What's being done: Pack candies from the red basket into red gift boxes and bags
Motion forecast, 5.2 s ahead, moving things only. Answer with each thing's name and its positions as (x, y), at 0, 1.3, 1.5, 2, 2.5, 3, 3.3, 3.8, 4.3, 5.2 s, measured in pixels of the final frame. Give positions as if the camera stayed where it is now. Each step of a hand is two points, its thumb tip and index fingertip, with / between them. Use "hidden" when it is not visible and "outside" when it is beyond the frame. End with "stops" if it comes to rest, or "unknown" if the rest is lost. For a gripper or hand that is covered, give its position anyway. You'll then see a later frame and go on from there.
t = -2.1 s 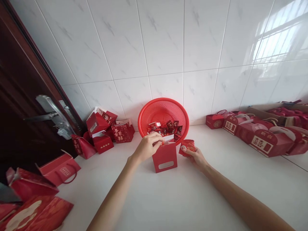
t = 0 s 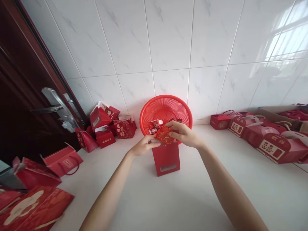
left hand: (163, 144)/(168, 142) (162, 134)/(163, 138) (163, 138)/(163, 138) (161, 149)/(165, 139) (159, 148)/(164, 138) (160, 148)/(165, 137) (160, 148)/(165, 137) (160, 147)/(163, 138) (160, 147)/(163, 138) (159, 139)/(161, 138)
right hand: (169, 134)/(166, 130) (173, 131)/(171, 127) (173, 131)/(174, 127) (168, 135)/(172, 132) (173, 137)/(173, 135) (177, 137)/(173, 137) (175, 137)/(170, 139) (171, 141)/(164, 147) unknown

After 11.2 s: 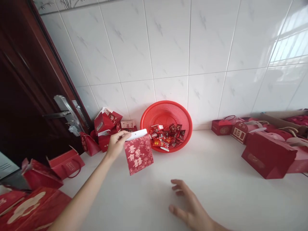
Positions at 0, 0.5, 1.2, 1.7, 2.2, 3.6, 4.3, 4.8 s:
red floral gift box with gold characters: (139, 153) (163, 182) (161, 181) (162, 181) (163, 183) stops
handful of small wrapped candies: hidden hidden hidden (156, 131) (181, 156) (184, 165) (185, 166) (182, 164)
left hand: (131, 134)/(131, 138) (160, 158)/(163, 157) (154, 133)/(157, 132) (156, 135)/(157, 133) (179, 156)/(180, 152) (167, 141)/(172, 140) (182, 159)/(183, 161) (175, 143)/(177, 137)
right hand: (171, 210)/(171, 184) (174, 196)/(172, 177) (173, 199)/(172, 176) (178, 195)/(173, 175) (187, 164)/(181, 167) (181, 158)/(182, 163) (183, 164)/(184, 161) (181, 162)/(181, 158)

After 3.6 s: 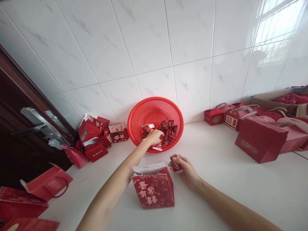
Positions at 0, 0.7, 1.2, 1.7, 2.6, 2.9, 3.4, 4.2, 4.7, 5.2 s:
handful of small wrapped candies: (176, 164) (178, 165) (174, 163) (175, 162) (174, 163) (174, 162) (176, 165) (170, 195) (175, 187) (168, 189)
dark red candy packet with gold lettering: hidden hidden hidden hidden hidden (157, 129) (144, 143) (144, 176) (147, 178) (153, 172)
left hand: (159, 140)/(165, 138) (175, 158)/(176, 160) (168, 140)/(170, 134) (170, 144)/(171, 138) (164, 128)/(167, 125) (158, 123)/(161, 123) (140, 134)/(140, 132) (130, 172)/(135, 168) (145, 181)/(140, 171) (148, 180)/(147, 174)
right hand: (173, 157)/(175, 162) (175, 163)/(177, 160) (173, 162)/(173, 157) (173, 158)/(173, 156) (170, 162)/(171, 157) (170, 162)/(171, 158) (172, 163)/(170, 158) (166, 210)/(157, 178) (167, 199)/(163, 175) (164, 202)/(158, 182)

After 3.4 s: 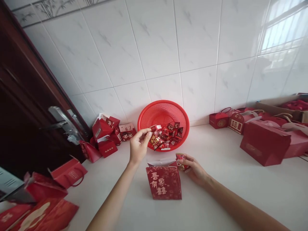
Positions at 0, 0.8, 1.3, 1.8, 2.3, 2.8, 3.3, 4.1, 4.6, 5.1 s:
red floral gift box with gold characters: (164, 182) (164, 182) (164, 182) (164, 182) (164, 182) (164, 171) (163, 160) (165, 166) stops
handful of small wrapped candies: (182, 162) (180, 183) (184, 176) (178, 178) (183, 170) (182, 162) (170, 143) (175, 141) (171, 142) (165, 143)
dark red candy packet with gold lettering: (155, 140) (157, 166) (160, 169) (164, 164) (166, 160) (170, 152) (158, 138) (160, 143) hidden hidden
left hand: (152, 132)/(151, 131) (146, 162)/(150, 160) (158, 171)/(153, 162) (160, 170)/(158, 166) (155, 168)/(153, 158) (157, 162)/(156, 153) (155, 160)/(156, 146) (153, 154)/(156, 150) (153, 156)/(156, 147) (153, 157)/(156, 148)
right hand: (179, 160)/(177, 156) (177, 193)/(168, 169) (178, 186)/(173, 167) (175, 188)/(169, 172) (177, 176)/(174, 164) (180, 165)/(178, 157) (167, 146)/(165, 138) (175, 146)/(166, 146) (169, 148)/(162, 146) (160, 151)/(160, 146)

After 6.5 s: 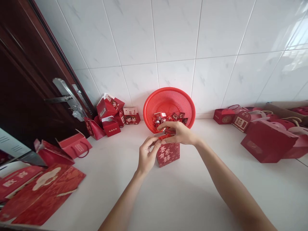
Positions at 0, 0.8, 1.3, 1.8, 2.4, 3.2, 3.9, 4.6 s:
handful of small wrapped candies: (168, 133) (173, 127) (172, 129) (178, 128) (169, 129) hidden hidden hidden
left hand: (161, 140)/(163, 141) (159, 140)/(160, 136) (160, 142)/(157, 133) (159, 142)/(158, 133) (159, 142)/(159, 133) (160, 141)/(159, 133) (157, 138)/(157, 135) (161, 142)/(159, 145)
right hand: (161, 143)/(157, 132) (174, 129)/(168, 126) (173, 131)/(167, 129) (172, 121)/(174, 118) (165, 133)/(165, 131) (171, 126)/(169, 126) (172, 142)/(165, 130) (168, 133)/(177, 140)

